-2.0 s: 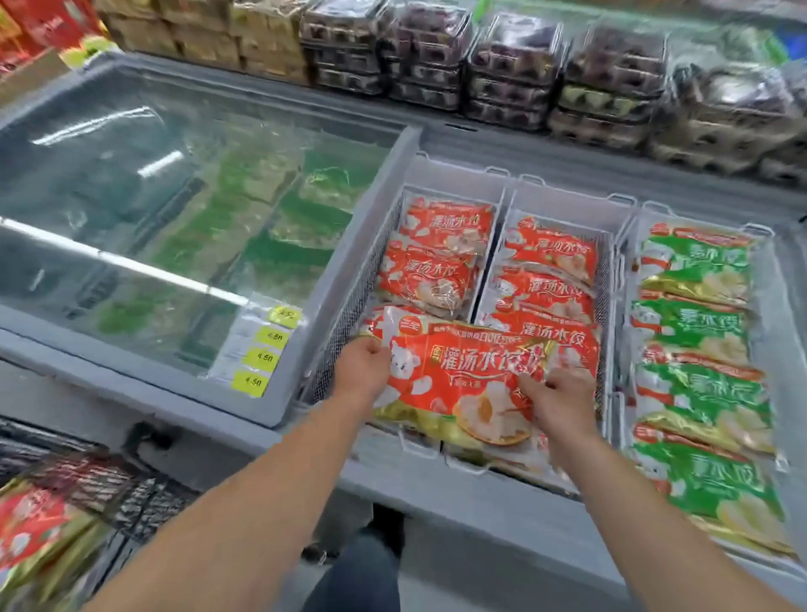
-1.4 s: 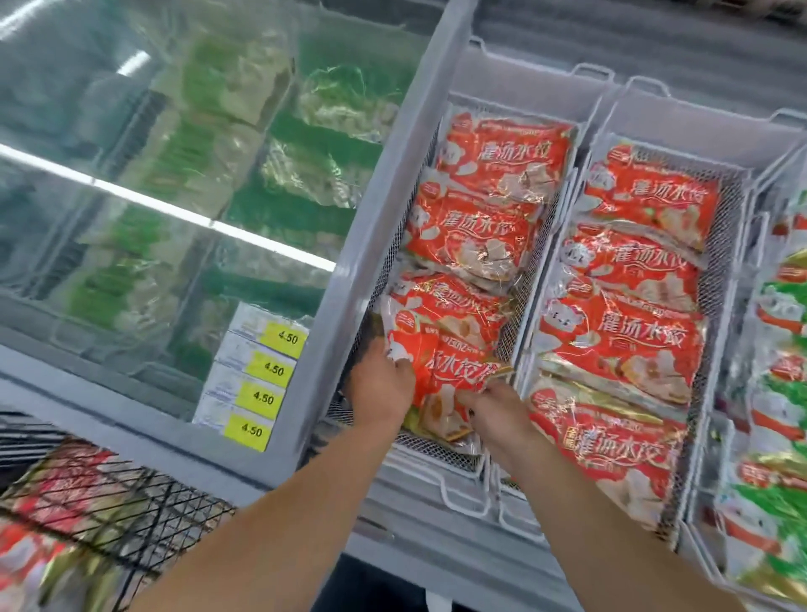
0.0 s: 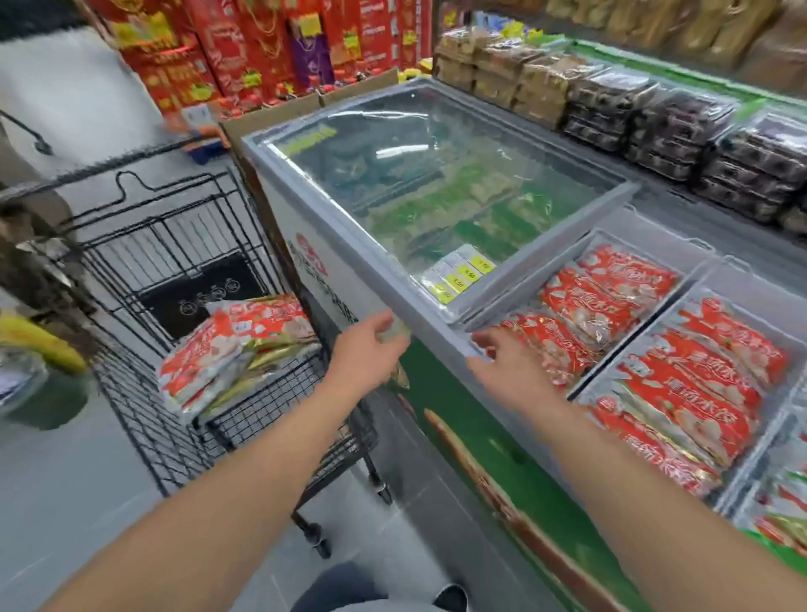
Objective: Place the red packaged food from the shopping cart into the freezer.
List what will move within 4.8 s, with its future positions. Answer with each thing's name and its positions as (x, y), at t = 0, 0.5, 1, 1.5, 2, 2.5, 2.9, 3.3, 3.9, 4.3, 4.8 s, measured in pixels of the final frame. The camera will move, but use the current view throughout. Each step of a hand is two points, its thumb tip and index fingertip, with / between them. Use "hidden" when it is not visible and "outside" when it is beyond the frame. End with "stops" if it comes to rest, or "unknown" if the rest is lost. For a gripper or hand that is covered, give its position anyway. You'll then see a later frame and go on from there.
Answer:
red dumpling bag with white edges: (199, 360) (199, 360) (199, 360) (199, 360) (207, 350) (222, 363) (215, 365) (228, 369) outside outside (560, 440)
left hand: (408, 333)/(395, 314) (150, 394)/(149, 373) (115, 362)/(114, 351) (162, 306)/(167, 300) (199, 321)/(205, 322) (193, 345)/(200, 346) (191, 343)/(185, 341) (214, 328)/(207, 332) (247, 499)/(227, 505) (413, 509)/(404, 510) (542, 364)/(533, 369)
right hand: (468, 360)/(470, 338) (211, 411)/(229, 381) (203, 369)/(219, 353) (205, 331)/(224, 326) (226, 316)/(236, 313) (250, 325)/(242, 327) (242, 343)/(235, 341) (264, 357)/(261, 369) outside outside (661, 475)/(658, 467)

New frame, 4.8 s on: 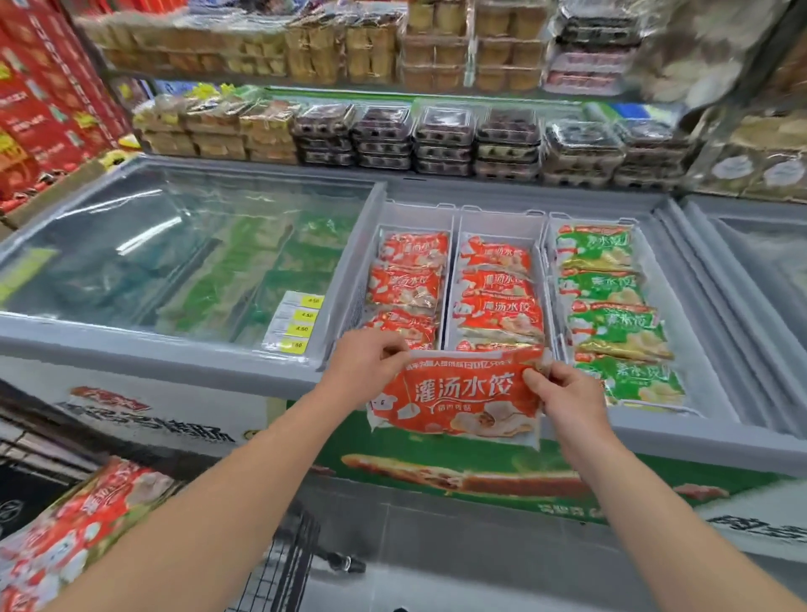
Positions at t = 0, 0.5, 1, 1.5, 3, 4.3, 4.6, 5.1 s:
red dumpling bag with white edges: (458, 395) (465, 292) (431, 273) (406, 273) (402, 303) stops
left hand: (411, 351)/(408, 359) (426, 264)/(423, 268) (405, 252)/(403, 259) (377, 272)/(381, 268) (402, 312)/(394, 289) (410, 310)/(401, 306) (408, 307)/(400, 292) (274, 392)/(243, 365)
right hand: (522, 369)/(518, 366) (503, 283)/(502, 282) (459, 267)/(455, 266) (433, 267)/(424, 262) (418, 314)/(410, 288) (427, 319)/(428, 304) (439, 326)/(440, 301) (338, 403)/(329, 362)

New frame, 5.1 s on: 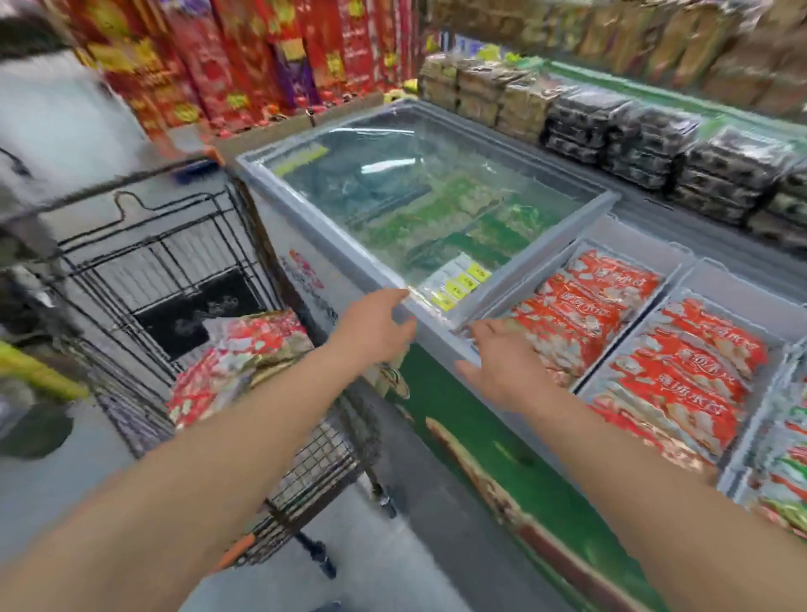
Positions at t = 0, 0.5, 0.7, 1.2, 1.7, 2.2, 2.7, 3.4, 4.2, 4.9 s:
red dumpling bag with gold trim: (258, 341) (258, 341) (258, 341) (258, 341) (258, 341) (260, 331) (240, 353) (229, 350) (163, 390) outside
left hand: (414, 321)/(404, 288) (146, 397)/(147, 364) (79, 399)/(89, 373) (91, 357)/(104, 343) (183, 326)/(187, 323) (222, 335)/(223, 342) (199, 353)/(198, 361) (186, 330)/(185, 340) (130, 308)/(123, 323) (324, 542)/(319, 569)
right hand: (456, 362)/(468, 326) (200, 419)/(226, 372) (143, 424)/(177, 383) (152, 392)/(181, 365) (213, 366)/(236, 352) (248, 357)/(252, 354) (247, 347)/(257, 347) (267, 355)/(261, 354) (149, 478)/(175, 465) outside

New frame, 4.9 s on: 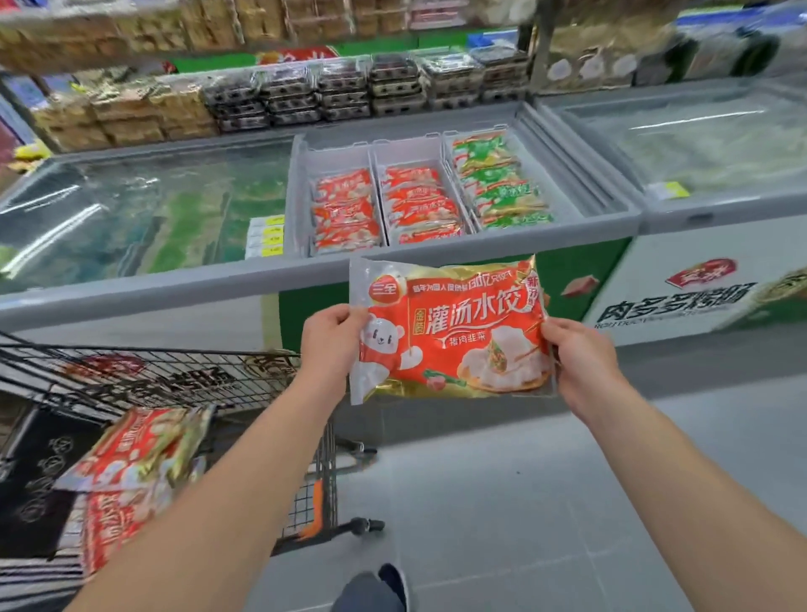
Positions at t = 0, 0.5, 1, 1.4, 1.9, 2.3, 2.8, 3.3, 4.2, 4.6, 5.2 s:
red dumpling bag with gold trim: (451, 329) (434, 255) (402, 206) (377, 185) (353, 185) (342, 201) stops
left hand: (366, 310)/(376, 320) (373, 230)/(381, 240) (359, 199)/(357, 205) (340, 182)/(344, 179) (329, 181)/(321, 184) (345, 208)/(327, 198) (346, 214)/(329, 205) (357, 190)/(342, 189) (250, 275)/(210, 274) (87, 487)/(54, 486) outside
right hand: (540, 326)/(531, 323) (489, 234)/(484, 237) (438, 184)/(433, 185) (406, 167)/(403, 171) (373, 170)/(371, 175) (360, 199)/(354, 185) (363, 204)/(353, 190) (378, 187)/(379, 178) (295, 265)/(278, 248) (175, 436)/(162, 401) (64, 516)/(69, 485)

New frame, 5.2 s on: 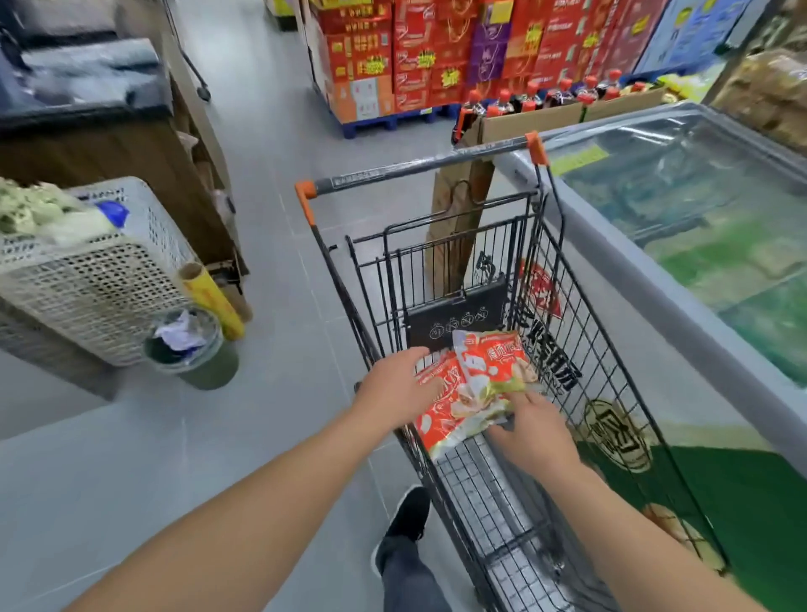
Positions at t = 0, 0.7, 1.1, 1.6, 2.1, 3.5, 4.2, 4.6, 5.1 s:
red dumpling bag with gold trim: (494, 363) (494, 363) (490, 365) (473, 378) (487, 378) outside outside outside outside
left hand: (445, 377)/(427, 346) (462, 355)/(461, 352) (466, 374)/(462, 381) (433, 373)/(433, 378) (443, 362)/(442, 365) outside outside outside outside
right hand: (487, 425)/(499, 397) (483, 394)/(496, 383) (507, 383)/(519, 377) (518, 367)/(518, 372) (529, 380)/(529, 383) unknown

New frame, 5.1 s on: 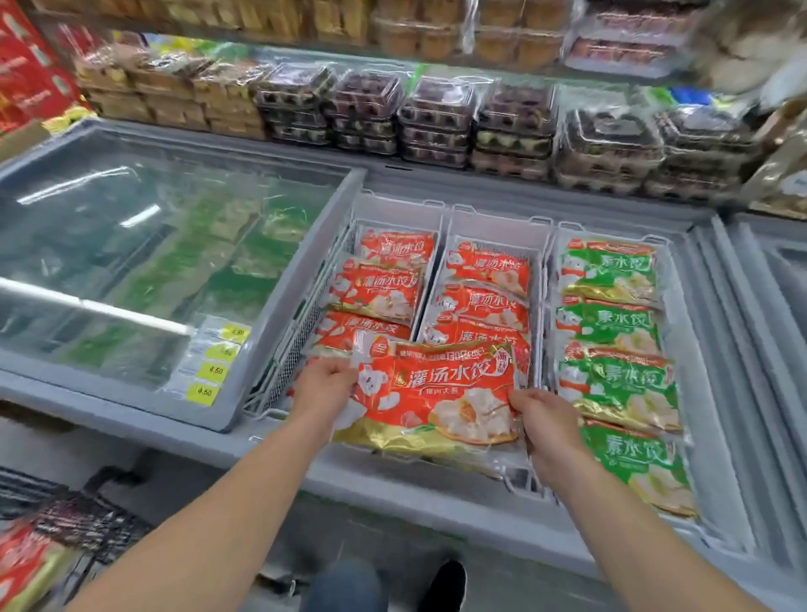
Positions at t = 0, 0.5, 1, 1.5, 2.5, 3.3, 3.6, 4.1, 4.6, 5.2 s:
red dumpling bag with gold trim: (435, 401) (410, 276) (398, 227) (392, 239) (388, 249) (388, 249) (388, 249) hidden hidden hidden
left hand: (357, 374)/(361, 383) (356, 264)/(360, 267) (378, 228)/(364, 221) (394, 266)/(379, 239) (376, 297)/(360, 270) outside outside outside outside outside
right hand: (507, 397)/(500, 400) (457, 282)/(453, 287) (424, 237)/(429, 237) (403, 266)/(414, 238) (413, 315)/(426, 278) outside/(203, 597) outside outside outside outside

